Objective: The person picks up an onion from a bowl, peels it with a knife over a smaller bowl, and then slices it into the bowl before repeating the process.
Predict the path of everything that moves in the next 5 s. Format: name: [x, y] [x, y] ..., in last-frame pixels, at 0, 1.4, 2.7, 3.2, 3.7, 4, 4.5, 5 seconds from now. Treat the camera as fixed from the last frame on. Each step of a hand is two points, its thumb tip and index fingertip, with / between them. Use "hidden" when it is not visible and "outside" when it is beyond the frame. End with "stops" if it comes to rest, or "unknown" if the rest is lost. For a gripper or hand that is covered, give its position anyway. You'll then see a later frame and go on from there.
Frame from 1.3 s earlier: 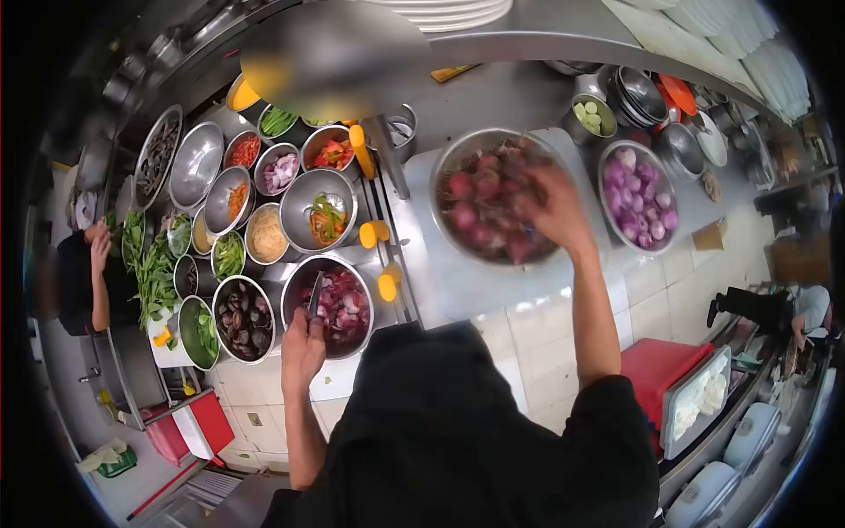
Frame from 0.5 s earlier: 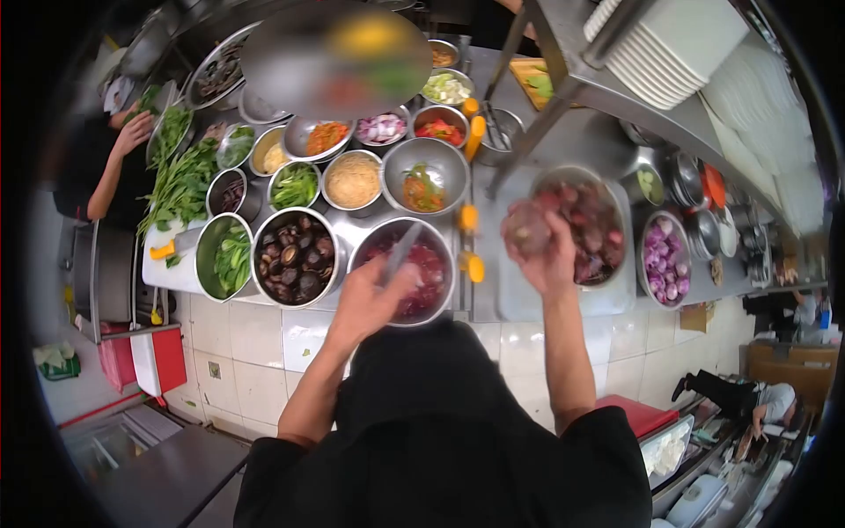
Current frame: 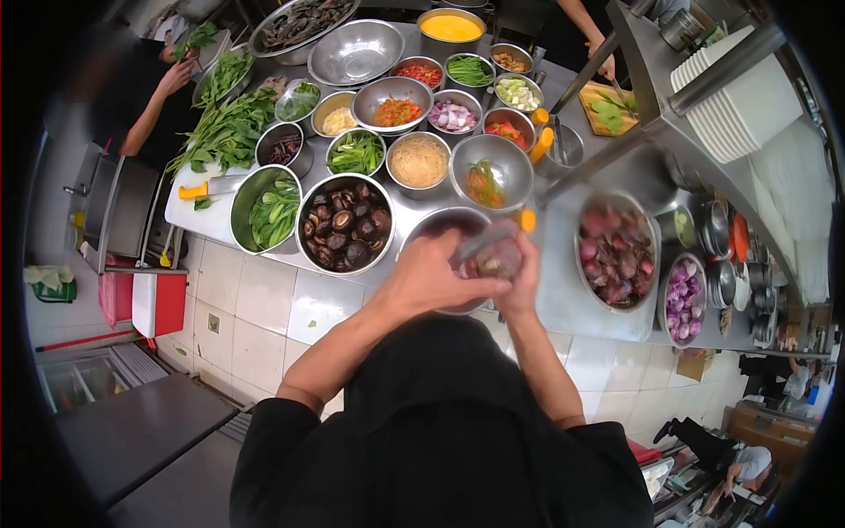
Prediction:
small steel knife: [473, 247] [467, 267] [451, 265] [404, 273] [460, 235] [462, 234] [425, 253] [443, 237]
red onion: [498, 259] [489, 252] [497, 240] [494, 245] [481, 258] [486, 251] [484, 254] [468, 240]
left hand: [503, 289]/[456, 257] [497, 278]/[465, 268] [480, 258]/[454, 281] [450, 245]/[420, 261] [472, 235]/[454, 271] [467, 239]/[459, 276] [441, 271]/[415, 266] [476, 255]/[469, 251]
right hand: [525, 234]/[492, 233] [500, 227]/[479, 246] [511, 222]/[497, 222] [520, 221]/[489, 228] [493, 233]/[470, 246] [501, 219]/[475, 238] [489, 231]/[481, 234] [487, 222]/[472, 219]

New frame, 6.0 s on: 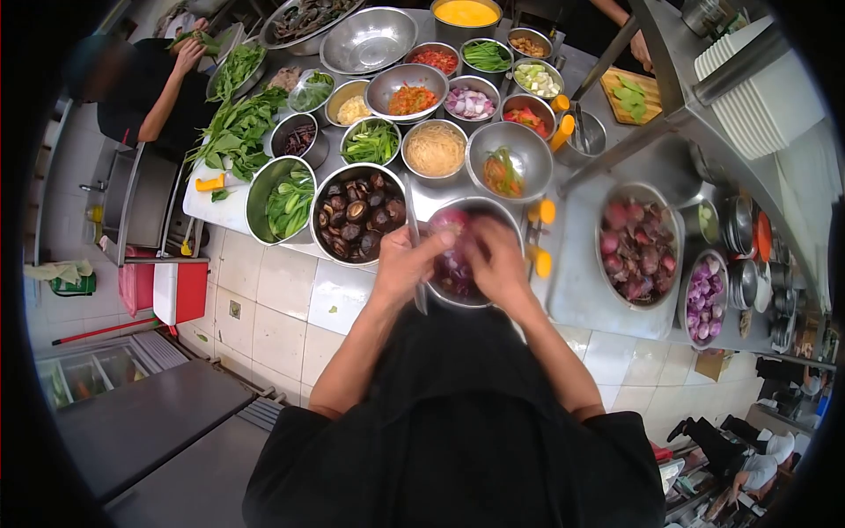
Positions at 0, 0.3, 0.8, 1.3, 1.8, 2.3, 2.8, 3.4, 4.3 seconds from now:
small steel knife: [415, 238] [452, 237] [482, 239] [482, 242] [481, 257] [475, 255] [456, 246] [442, 259] [479, 235]
red onion: [450, 231] [482, 236] [508, 250] [508, 251] [500, 244] [500, 240] [494, 238] [519, 221] [502, 243]
left hand: [448, 235]/[447, 235] [485, 242]/[481, 252] [515, 277]/[477, 253] [511, 272]/[470, 256] [508, 272]/[471, 264] [500, 261]/[482, 262] [486, 243]/[475, 240] [477, 255]/[445, 255] [503, 264]/[458, 245]
right hand: [473, 238]/[475, 224] [519, 212]/[477, 214] [543, 210]/[510, 221] [532, 223]/[513, 215] [507, 223]/[497, 237] [525, 200]/[486, 231] [510, 212]/[494, 215] [546, 199]/[523, 203] [516, 216]/[493, 223]

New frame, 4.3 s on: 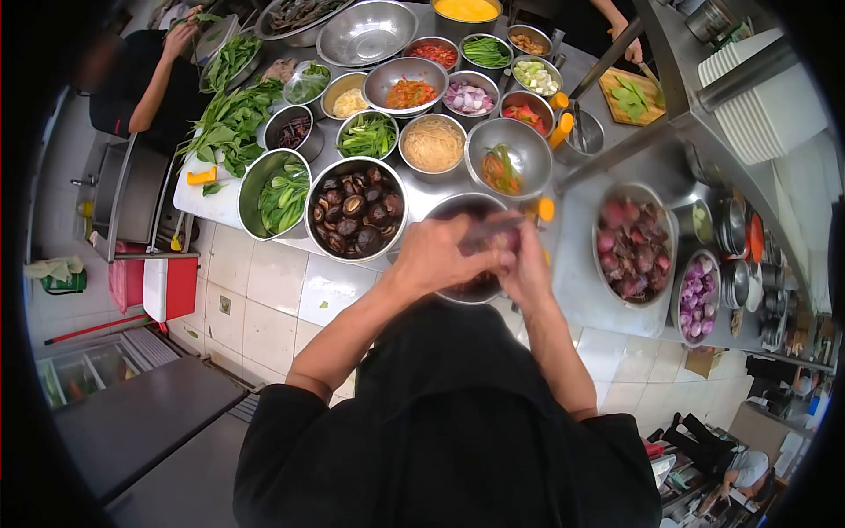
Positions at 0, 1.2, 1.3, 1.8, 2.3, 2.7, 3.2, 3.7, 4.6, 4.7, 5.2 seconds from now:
small steel knife: [481, 232] [453, 238] [451, 239] [471, 240] [486, 233] [484, 230] [500, 254] [460, 233] [483, 230] [483, 230] [455, 242]
red onion: [503, 240] [526, 225] [526, 224] [520, 231] [511, 228] [511, 223] [510, 223] [522, 223] [504, 242] [503, 241] [521, 223]
left hand: [504, 262]/[459, 242] [474, 252]/[441, 251] [475, 248]/[441, 252] [500, 255]/[481, 241] [510, 243]/[499, 231] [501, 233]/[498, 241] [517, 264]/[493, 282] [472, 246]/[453, 246] [496, 240]/[481, 264] [498, 239]/[489, 258] [474, 245]/[452, 254]
right hand: [518, 213]/[494, 220] [543, 205]/[515, 215] [546, 204]/[515, 214] [543, 205]/[505, 208] [535, 205]/[494, 208] [544, 203]/[498, 204] [547, 203]/[507, 204] [559, 205]/[524, 202] [533, 207]/[499, 212] [531, 208]/[498, 214] [547, 200]/[519, 209]

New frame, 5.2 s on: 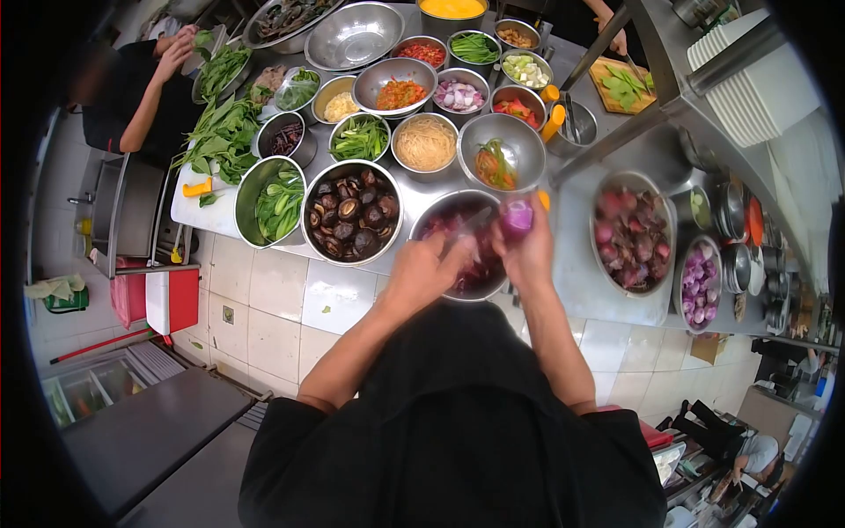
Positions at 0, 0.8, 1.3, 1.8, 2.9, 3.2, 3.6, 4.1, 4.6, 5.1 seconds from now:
small steel knife: [452, 240] [481, 237] [479, 234] [483, 233] [448, 242] [444, 236] [472, 236] [484, 230] [480, 226] [451, 258]
red onion: [516, 218] [505, 233] [504, 231] [504, 232] [515, 222] [518, 224] [515, 230] [509, 231] [505, 225] [519, 216]
left hand: [470, 242]/[449, 252] [504, 250]/[484, 253] [499, 240]/[477, 264] [496, 239]/[477, 269] [466, 239]/[439, 256] [467, 236]/[439, 252] [495, 248]/[474, 252] [512, 240]/[489, 253] [498, 229]/[486, 253] [481, 256]/[464, 269]
right hand: [541, 193]/[514, 204] [512, 202]/[488, 211] [514, 203]/[489, 209] [516, 207]/[491, 211] [531, 193]/[504, 208] [527, 195]/[505, 211] [520, 200]/[502, 209] [509, 203]/[491, 211] [529, 192]/[495, 210] [549, 193]/[514, 203]

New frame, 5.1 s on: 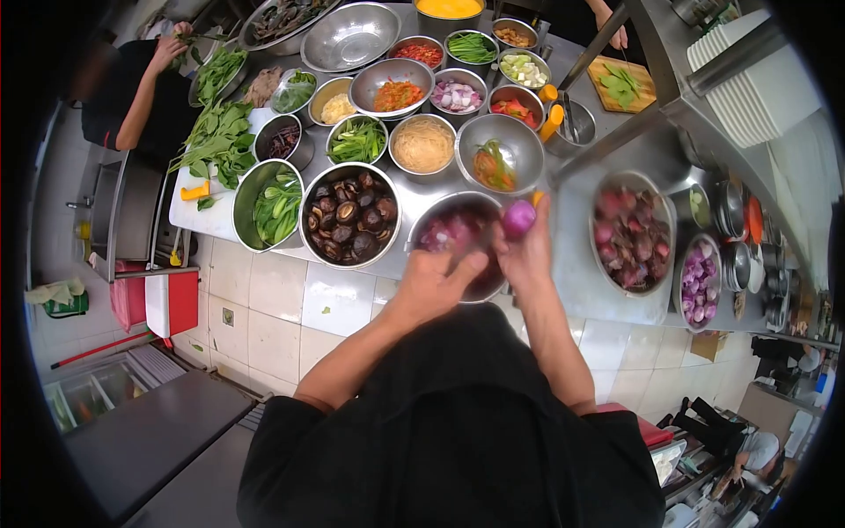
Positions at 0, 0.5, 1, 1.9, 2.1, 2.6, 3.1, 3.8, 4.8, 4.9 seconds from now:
small steel knife: [450, 261] [455, 231] [488, 238] [489, 250] [480, 244] [449, 224] [460, 238] [467, 238] [487, 233] [497, 232]
red onion: [518, 218] [521, 226] [514, 232] [506, 224] [507, 217] [499, 219] [491, 246] [489, 236] [525, 224] [526, 222]
left hand: [480, 259]/[463, 272] [468, 248]/[452, 243] [513, 250]/[490, 259] [510, 251]/[491, 270] [499, 249]/[491, 261] [454, 244]/[441, 238] [477, 265]/[448, 262] [480, 252]/[456, 258] [510, 251]/[500, 240] [523, 248]/[512, 239]
right hand: [548, 194]/[513, 204] [532, 197]/[510, 213] [517, 204]/[494, 212] [537, 202]/[499, 210] [542, 198]/[504, 203] [529, 203]/[497, 210] [505, 217]/[492, 221] [495, 216]/[478, 219] [550, 199]/[516, 204] [546, 200]/[516, 202]

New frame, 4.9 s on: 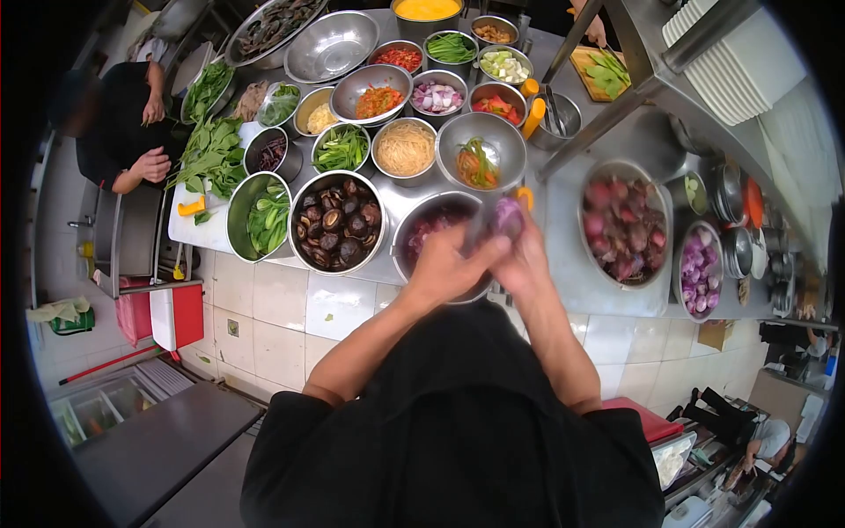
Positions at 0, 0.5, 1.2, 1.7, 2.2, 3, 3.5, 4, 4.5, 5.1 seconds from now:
small steel knife: [475, 231] [478, 222] [465, 214] [443, 224] [483, 221] [510, 236] [504, 241] [480, 239] [453, 238] [432, 240]
red onion: [507, 219] [502, 212] [493, 204] [510, 209] [618, 252] [727, 284] hidden hidden hidden hidden
left hand: [502, 245]/[492, 237] [505, 237]/[492, 238] [481, 221]/[477, 242] [451, 237]/[441, 244] [503, 240]/[494, 239] [528, 252]/[517, 250] [525, 254]/[505, 253] [504, 250]/[486, 249] [474, 252]/[462, 253] [455, 255]/[444, 253]
right hand: [527, 195]/[495, 199] [524, 188]/[494, 186] [538, 187]/[492, 185] [548, 191]/[517, 191] [619, 245]/[624, 240] [724, 277]/[731, 281] [722, 254]/[732, 251] [659, 265]/[665, 258] [633, 247]/[645, 220] [677, 223]/[654, 214]

